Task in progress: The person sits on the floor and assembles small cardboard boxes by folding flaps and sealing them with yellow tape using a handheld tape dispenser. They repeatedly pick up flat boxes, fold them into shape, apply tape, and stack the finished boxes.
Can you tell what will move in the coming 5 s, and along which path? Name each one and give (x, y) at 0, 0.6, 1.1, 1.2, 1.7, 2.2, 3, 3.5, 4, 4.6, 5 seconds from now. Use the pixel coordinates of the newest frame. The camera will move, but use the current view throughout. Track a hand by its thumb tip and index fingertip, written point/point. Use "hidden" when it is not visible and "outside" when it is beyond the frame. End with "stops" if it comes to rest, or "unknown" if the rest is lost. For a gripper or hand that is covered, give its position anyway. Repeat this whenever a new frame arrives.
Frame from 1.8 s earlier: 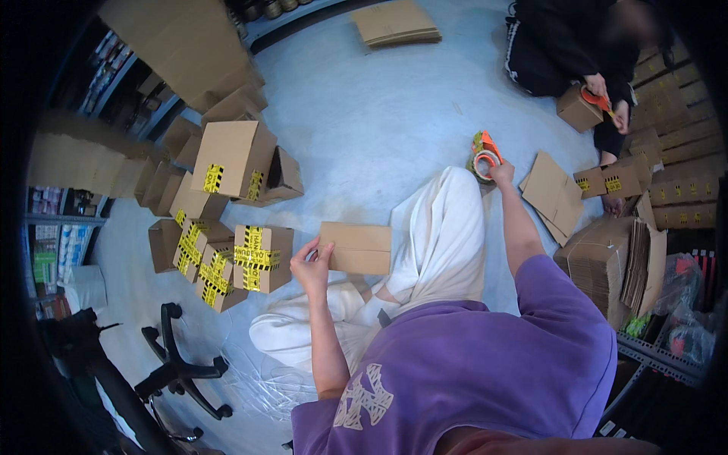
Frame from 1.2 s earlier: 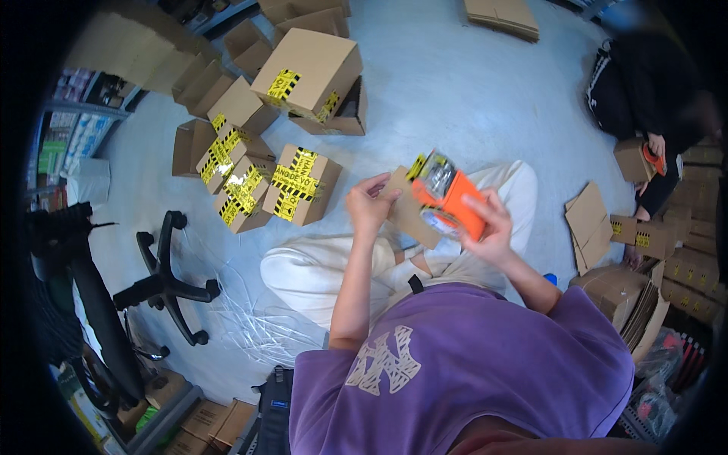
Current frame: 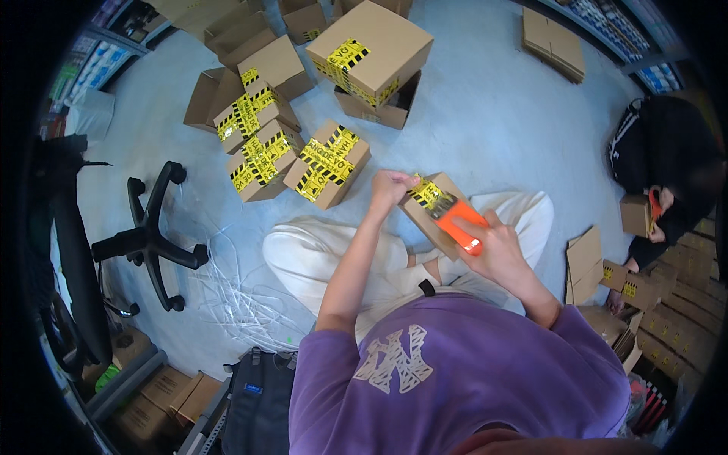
orange tape dispenser: (455, 220) (488, 268) (499, 248) (518, 228) (477, 223) (478, 236) (469, 221) (462, 215) (507, 145) (513, 160) (513, 160)
small cardboard box with yellow tape: (436, 214) (458, 226) (429, 178) (431, 187) (426, 189) (426, 189) (418, 194) (410, 190) (434, 199) (430, 220) (441, 220)
small cardboard box with yellow tape: (370, 53) (370, 53) (370, 53) (370, 53) (370, 53) (370, 53) (370, 53) (370, 53) (370, 53) (351, 53) (367, 43)
left hand: (417, 181)/(411, 185) (451, 181)/(450, 152) (439, 213)/(458, 189) (424, 221)/(447, 208) (407, 182)/(411, 180) (431, 216)/(440, 211) (395, 168)/(387, 147) (438, 197)/(437, 156) (422, 214)/(399, 174) (399, 201)/(390, 189) (419, 207)/(408, 185)
right hand: (466, 250)/(458, 222) (486, 286)/(483, 263) (492, 251)/(487, 228) (511, 249)/(512, 224) (476, 259)/(481, 232) (480, 256)/(485, 257) (470, 247)/(467, 224) (466, 230)/(453, 215) (486, 151)/(497, 127) (389, 36)/(446, 49) (393, 22)/(445, 24)

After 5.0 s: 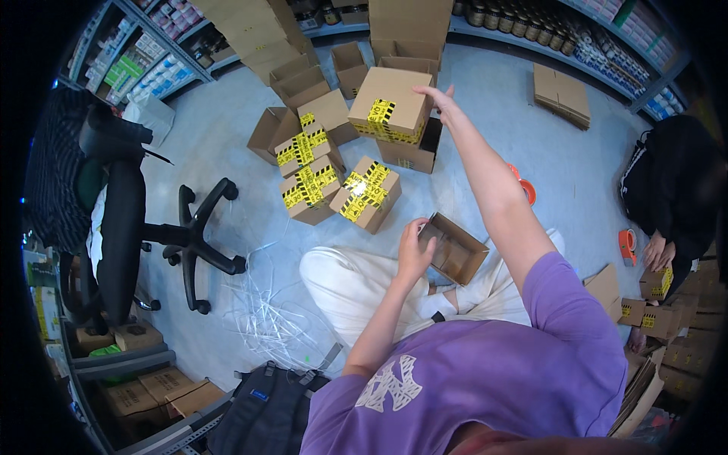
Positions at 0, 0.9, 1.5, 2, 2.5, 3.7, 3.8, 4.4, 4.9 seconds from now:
small cardboard box with yellow tape: (453, 248) (433, 257) (443, 263) (451, 269) (445, 263) (451, 262) stops
small cardboard box with yellow tape: (391, 105) (472, 226) (475, 238) (472, 243) (460, 238) (463, 238) (463, 239) (463, 239) (455, 257)
small cardboard box with yellow tape: (412, 148) (412, 148) (412, 148) (412, 148) (412, 148) (412, 148) (412, 148) (458, 123) (498, 202)
left hand: (434, 240)/(425, 220) (418, 252)/(413, 226) (426, 244)/(433, 229) (429, 232)/(431, 225) (424, 233)/(428, 221) (448, 198)/(450, 183) (443, 184)/(443, 167) (473, 164)/(491, 155) (449, 256)/(447, 242)
right hand: (410, 86)/(453, 85) (512, 228)/(543, 206) (491, 275)/(513, 240) (494, 284)/(493, 245) (486, 277)/(483, 225) (475, 292)/(484, 228) (478, 294)/(491, 223) (487, 182)/(547, 93) (526, 227)/(540, 201)

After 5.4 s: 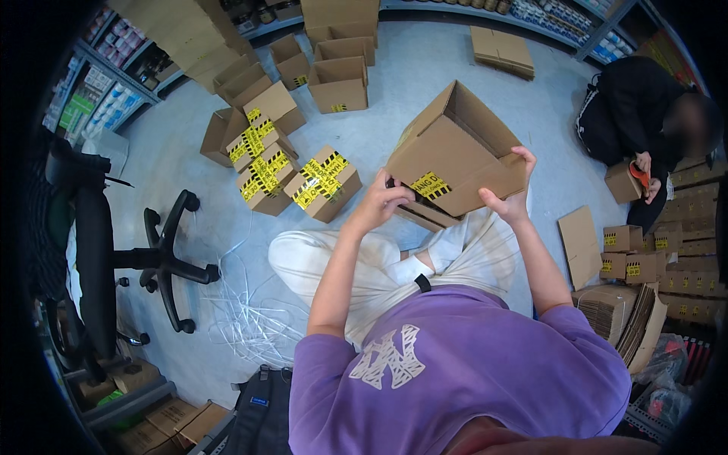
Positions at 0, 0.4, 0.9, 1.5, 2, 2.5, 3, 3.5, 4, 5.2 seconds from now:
small cardboard box with yellow tape: (457, 150) (460, 164) (448, 164) (450, 164) (443, 183) (443, 183) (443, 183) (441, 188) (430, 193) (434, 190)
small cardboard box with yellow tape: (323, 184) (323, 184) (323, 184) (323, 184) (323, 184) (317, 82) (505, 92) (470, 104) (479, 137) (468, 139)
left hand: (407, 202)/(411, 198) (408, 202)/(400, 191) (402, 144)/(391, 121) (404, 147)/(416, 116) (349, 184)/(338, 125) (302, 213)/(297, 139) (460, 175)/(415, 94) (403, 159)/(407, 136) (400, 150)/(407, 120) (394, 174)/(386, 65)
right hand: (480, 189)/(513, 147) (486, 204)/(513, 152) (478, 208)/(498, 151) (466, 214)/(482, 167) (502, 203)/(545, 140) (475, 232)/(488, 101) (569, 140)/(578, 56) (491, 148)/(530, 98) (503, 181)/(546, 107) (484, 211)/(531, 124)

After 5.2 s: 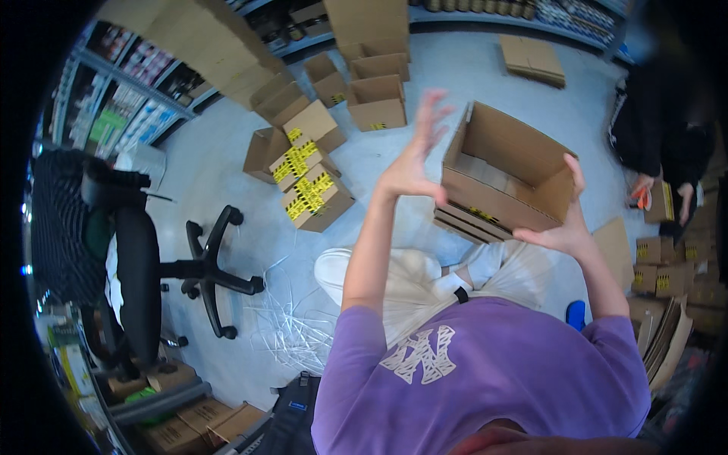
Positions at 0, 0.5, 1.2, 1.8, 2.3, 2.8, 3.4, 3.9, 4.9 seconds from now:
small cardboard box with yellow tape: (506, 171) (506, 170) (506, 170) (495, 191) (492, 200) (491, 207) stops
small cardboard box with yellow tape: (316, 198) (328, 212) (619, 65) (551, 101) (565, 125) (550, 128) (542, 143) (544, 139) (537, 131)
left hand: (438, 207)/(426, 97) (327, 229)/(295, 191) (522, 201)/(509, 150) (464, 181)/(474, 166) (487, 193)/(460, 166) (493, 169)/(476, 43) (498, 192)/(491, 56) (320, 185)/(310, 138) (540, 164)/(550, 121)
right hand: (520, 238)/(565, 153) (630, 193)/(667, 166) (666, 110)/(628, 62) (560, 153)/(629, 97) (580, 195)/(624, 96) (566, 207)/(615, 103) (565, 213)/(613, 126) (679, 216)/(714, 169) unknown

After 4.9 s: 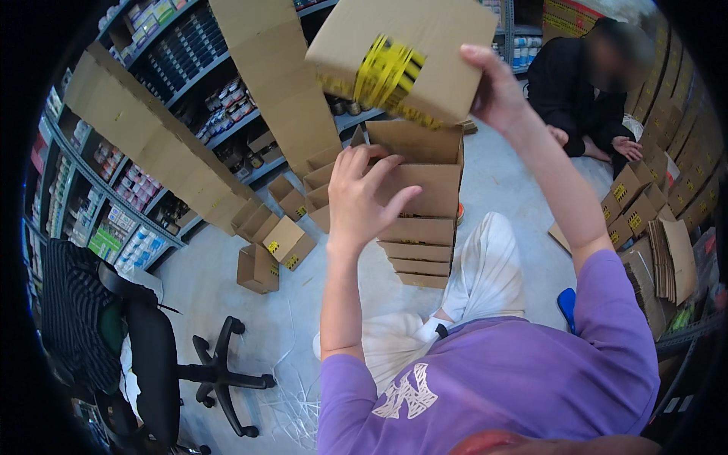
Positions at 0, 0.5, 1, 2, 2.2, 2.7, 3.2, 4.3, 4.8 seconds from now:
small cardboard box with yellow tape: (416, 171) (420, 205) (418, 201) (405, 206) stops
small cardboard box with yellow tape: (404, 59) (402, 105) (424, 101) (395, 127) (396, 132) (418, 127) (426, 140) (403, 112) (403, 112)
small cardboard box with yellow tape: (321, 209) (321, 209) (321, 209) (321, 209) (321, 209) (321, 209) (333, 217) outside outside
left hand: (410, 187)/(399, 158) (403, 199)/(402, 182) (393, 194)/(351, 184) (352, 159)/(318, 94) (353, 161)/(318, 97) (337, 169)/(300, 134) (335, 221)/(335, 221) outside (396, 104)/(376, 41)
right hand: (463, 52)/(449, 42) (444, 135)/(472, 42) (479, 137)/(483, 31) (455, 167)/(446, 61) (458, 174)/(447, 68) (486, 183)/(509, 63) (519, 128)/(513, 65) unknown

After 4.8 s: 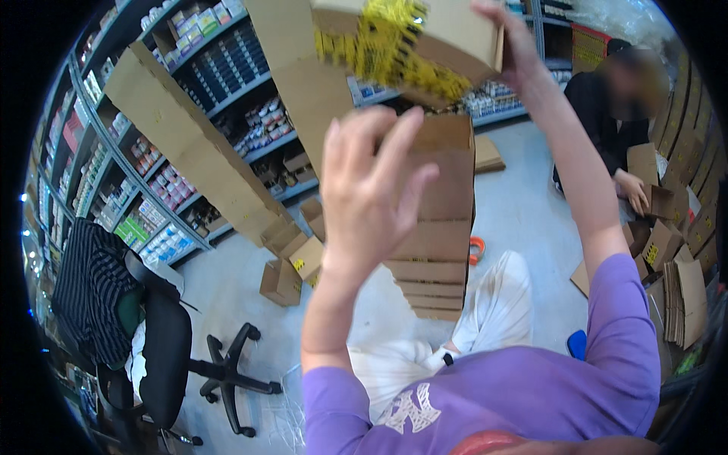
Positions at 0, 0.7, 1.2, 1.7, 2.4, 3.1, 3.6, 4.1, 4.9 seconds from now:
small cardboard box with yellow tape: (438, 314) (438, 314) (438, 314) (438, 314) (438, 314) (438, 314) (438, 314) (445, 304) (411, 227)
small cardboard box with yellow tape: (436, 303) (436, 303) (436, 303) (436, 303) (436, 303) (436, 303) (436, 303) (440, 295) (408, 213)
small cardboard box with yellow tape: (432, 290) (432, 290) (432, 290) (432, 290) (432, 290) (432, 290) (432, 290) (444, 288) (413, 202)
small cardboard box with yellow tape: (428, 272) (428, 272) (428, 272) (428, 272) (428, 272) (428, 272) (428, 272) (448, 276) (415, 181)
small cardboard box with yellow tape: (430, 241) (430, 241) (430, 241) (430, 241) (430, 241) (430, 241) (430, 241) (455, 254) (417, 150)
small cardboard box with yellow tape: (432, 171) (434, 193) (426, 198) (410, 193) (410, 193) (410, 193) (410, 193) (474, 213) (423, 111)
small cardboard box with yellow tape: (409, 48) (403, 80) (406, 87) (423, 77) (375, 91) (388, 103) (382, 121) (475, 107) (420, 59)
left hand: (417, 162)/(402, 109) (431, 198)/(421, 167) (435, 204)/(391, 189) (340, 193)/(335, 172) (390, 123)/(333, 58) (350, 157)/(353, 119) (345, 179)/(356, 152) (432, 301)/(409, 268) (354, 204)/(356, 195)
right hand: (469, 8)/(446, 7) (461, 88)/(457, 17) (492, 96)/(464, 6) (514, 88)/outside (504, 102)/(451, 13) (467, 134)/(442, 41) (461, 139)/(454, 46) (470, 295)/(466, 254) (431, 214)/(443, 172)

